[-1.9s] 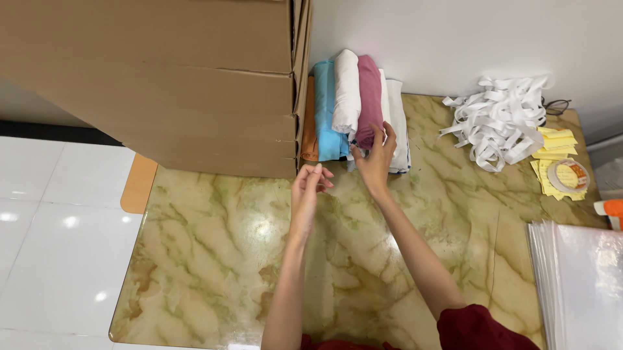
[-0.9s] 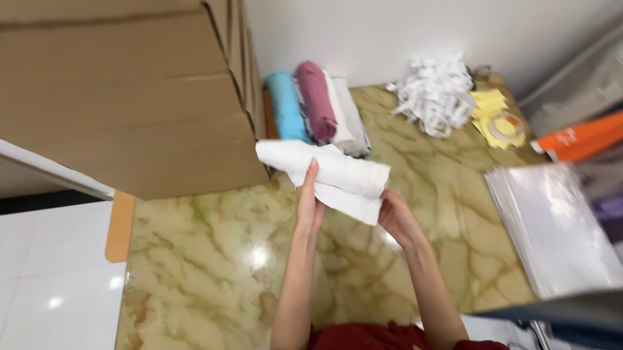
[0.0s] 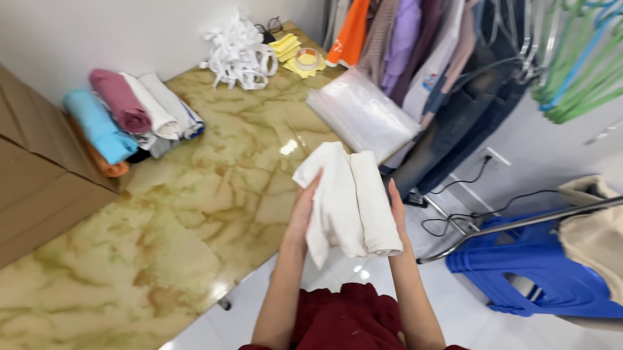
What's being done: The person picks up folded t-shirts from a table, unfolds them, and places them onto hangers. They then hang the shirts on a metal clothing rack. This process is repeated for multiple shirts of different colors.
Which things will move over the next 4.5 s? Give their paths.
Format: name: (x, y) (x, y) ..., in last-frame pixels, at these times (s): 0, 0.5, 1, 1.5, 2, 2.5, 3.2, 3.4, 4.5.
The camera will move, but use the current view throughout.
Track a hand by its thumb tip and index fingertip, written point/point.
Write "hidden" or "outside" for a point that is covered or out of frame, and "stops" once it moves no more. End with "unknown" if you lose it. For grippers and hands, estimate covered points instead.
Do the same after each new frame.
white printed t-shirt: (349, 204) (374, 219) (437, 214) (433, 236) (435, 232) (406, 262) (433, 239) (427, 228) (429, 238)
left hand: (323, 164)/(322, 165) (340, 180)/(330, 175) (415, 204)/(372, 169) (418, 191)/(381, 187) (402, 221)/(375, 197) (412, 216)/(403, 233) (428, 222)/(404, 200) (417, 211)/(399, 194) (386, 222)/(390, 191)
right hand: (375, 185)/(365, 188) (436, 211)/(425, 196) (456, 201)/(435, 198) (441, 230)/(456, 192) (457, 202)/(443, 204) (409, 254)/(404, 225) (416, 235)/(409, 221) (425, 217)/(415, 216) (510, 192)/(505, 190)

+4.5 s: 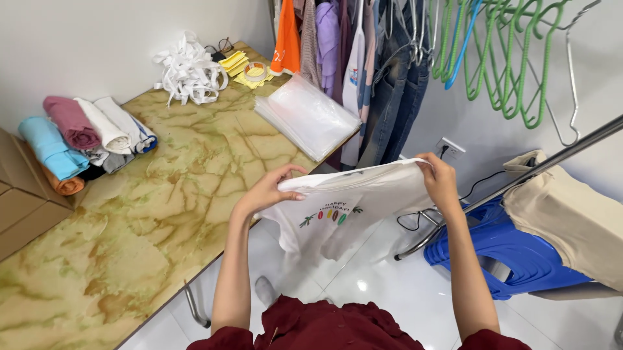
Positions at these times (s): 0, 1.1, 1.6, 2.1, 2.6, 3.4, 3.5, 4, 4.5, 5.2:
white printed t-shirt: (336, 206) (361, 122) (381, 107) (371, 108) (371, 142) (305, 209) (307, 213) (320, 200) (347, 197) (359, 211)
green plastic hanger: hidden (445, 24) (453, 20) (464, 9) (450, 71) (371, 163) (334, 175) (351, 163) (359, 157) (400, 155)
left hand: (304, 199)/(306, 171) (334, 99)/(331, 87) (354, 66)/(350, 75) (345, 61)/(343, 76) (343, 99)/(339, 112) (335, 151)/(322, 168) (315, 147)/(317, 156) (281, 174)/(286, 176) (286, 172)/(287, 168) (292, 190)/(284, 174)
right hand: (420, 162)/(415, 160) (410, 67)/(416, 50) (446, 71)/(451, 59) (457, 49)/(456, 53) (432, 109)/(441, 108) (377, 165)/(363, 179) (334, 183)/(335, 191) (376, 165)/(378, 169) (364, 167)/(369, 170) (398, 168)/(401, 172)

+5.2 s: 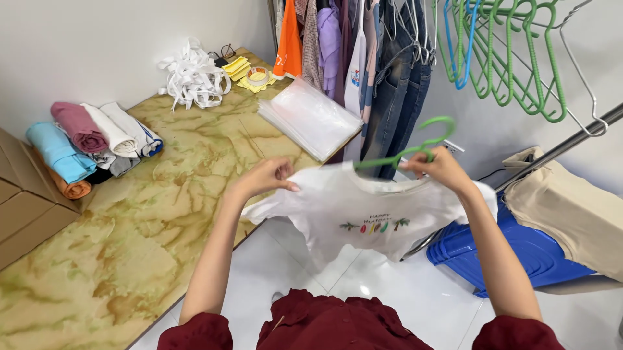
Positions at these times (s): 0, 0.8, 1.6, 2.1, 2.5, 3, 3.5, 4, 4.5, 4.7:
white printed t-shirt: (365, 212) (404, 215) (458, 167) (429, 142) (418, 102) (416, 88) (420, 93) (425, 82) stops
green plastic hanger: (404, 156) (417, 146) (447, 84) (441, 54) (445, 2) outside outside outside hidden hidden
left hand: (298, 193)/(289, 177) (366, 139)/(369, 136) (413, 100)/(428, 90) (408, 90)/(411, 87) (415, 66)/(415, 58) (410, 68)/(403, 68) (405, 71)/(398, 70) (363, 77)/(363, 83) (228, 136)/(237, 142) (162, 161)/(175, 165)
right hand: (402, 169)/(405, 172) (456, 190)/(447, 191) (470, 118)/(463, 118) (448, 94)/(445, 92) (434, 43)/(433, 39) (431, 40)/(436, 31) (412, 76)/(433, 50) (422, 74)/(438, 52) (344, 104)/(346, 96) (283, 109)/(282, 103)

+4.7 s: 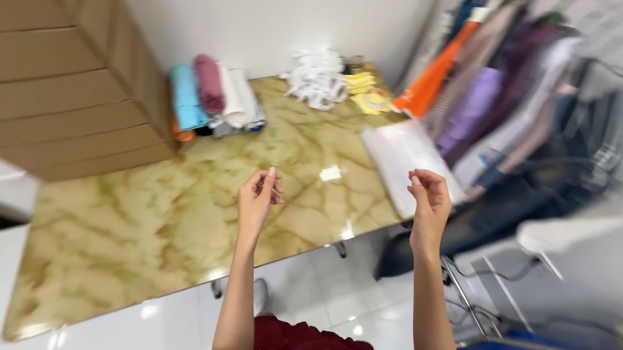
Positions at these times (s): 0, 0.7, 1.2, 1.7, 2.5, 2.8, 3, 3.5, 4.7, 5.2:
pink t-shirt: (208, 84) (208, 84) (211, 80) (218, 89) (374, 208) (420, 241) (418, 252) (384, 273) (437, 292) (411, 274)
left hand: (272, 171)/(280, 179) (147, 121)/(158, 126) (179, 128)/(188, 134) (177, 104)/(187, 114) (370, 202)/(357, 187) (426, 262)/(407, 227) (399, 244)/(399, 231) (321, 200)/(319, 200) (445, 303)/(435, 277) (414, 264)/(411, 265)
right hand: (415, 180)/(417, 172) (237, 123)/(242, 119) (223, 103)/(227, 86) (249, 111)/(238, 103) (379, 205)/(379, 202) (426, 252)/(431, 239) (421, 258)/(429, 247) (470, 263)/(441, 260) (478, 245)/(455, 236) (440, 256)/(439, 242)

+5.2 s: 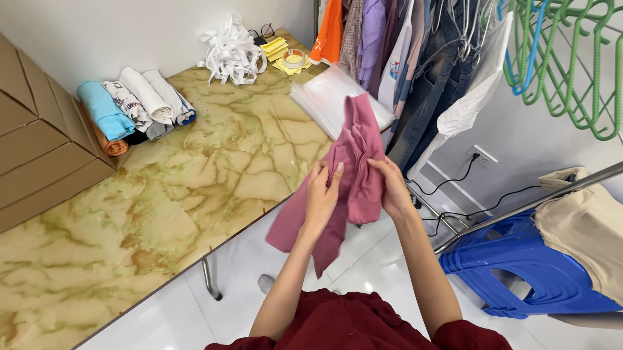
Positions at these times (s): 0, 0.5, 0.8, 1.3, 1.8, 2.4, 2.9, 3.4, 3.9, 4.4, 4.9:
pink t-shirt: (346, 180) (346, 185) (353, 200) (373, 182) (402, 159) (410, 133) (421, 130) (408, 138) (386, 155) (366, 180) (362, 184)
green plastic hanger: hidden hidden hidden hidden hidden outside (520, 7) (533, 25) (488, 110) (489, 115) (449, 131)
left hand: (339, 167)/(340, 171) (345, 166)/(340, 158) (363, 172)/(359, 170) (364, 158)/(370, 150) (365, 116)/(373, 116) (436, 74)/(438, 86) (435, 71)/(436, 84) (416, 75)/(418, 89) (402, 105)/(399, 118) (385, 135)/(381, 146) (387, 134)/(383, 149)
right hand: (366, 158)/(365, 150) (357, 176)/(362, 151) (347, 180)/(351, 159) (411, 147)/(398, 155) (472, 135)/(464, 131) (502, 69)/(519, 43) (495, 57)/(494, 55) (507, 72)/(502, 77) (490, 105)/(474, 123) (509, 143)/(491, 151) (463, 135)/(456, 153)

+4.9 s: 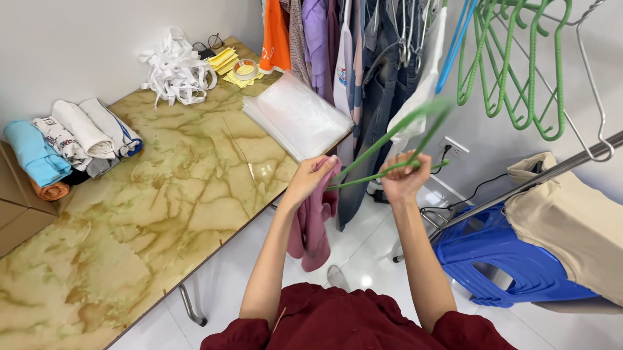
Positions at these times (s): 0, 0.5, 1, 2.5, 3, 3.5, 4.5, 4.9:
white printed t-shirt: (421, 92) (421, 92) (421, 92) (421, 92) (421, 92) (447, 76) (435, 46) (435, 64)
pink t-shirt: (314, 216) (333, 195) (362, 195) (438, 211) (523, 223) (478, 172) (431, 102) (427, 114)
green plastic hanger: (399, 151) (361, 155) (370, 154) (415, 139) (483, 128) (497, 61) outside outside
left hand: (336, 157)/(334, 174) (270, 139)/(277, 145) (315, 167)/(314, 163) (372, 152)/(369, 145) (433, 114)/(445, 92) (450, 90)/(450, 75) (423, 75)/(426, 69) (423, 75)/(430, 65)
right hand: (417, 149)/(412, 170) (398, 140)/(401, 160) (377, 126)/(381, 137) (500, 193)/(473, 177) (528, 155)/(509, 150) (504, 102)/(497, 105) (460, 24)/(463, 20) (438, 69)/(449, 53)

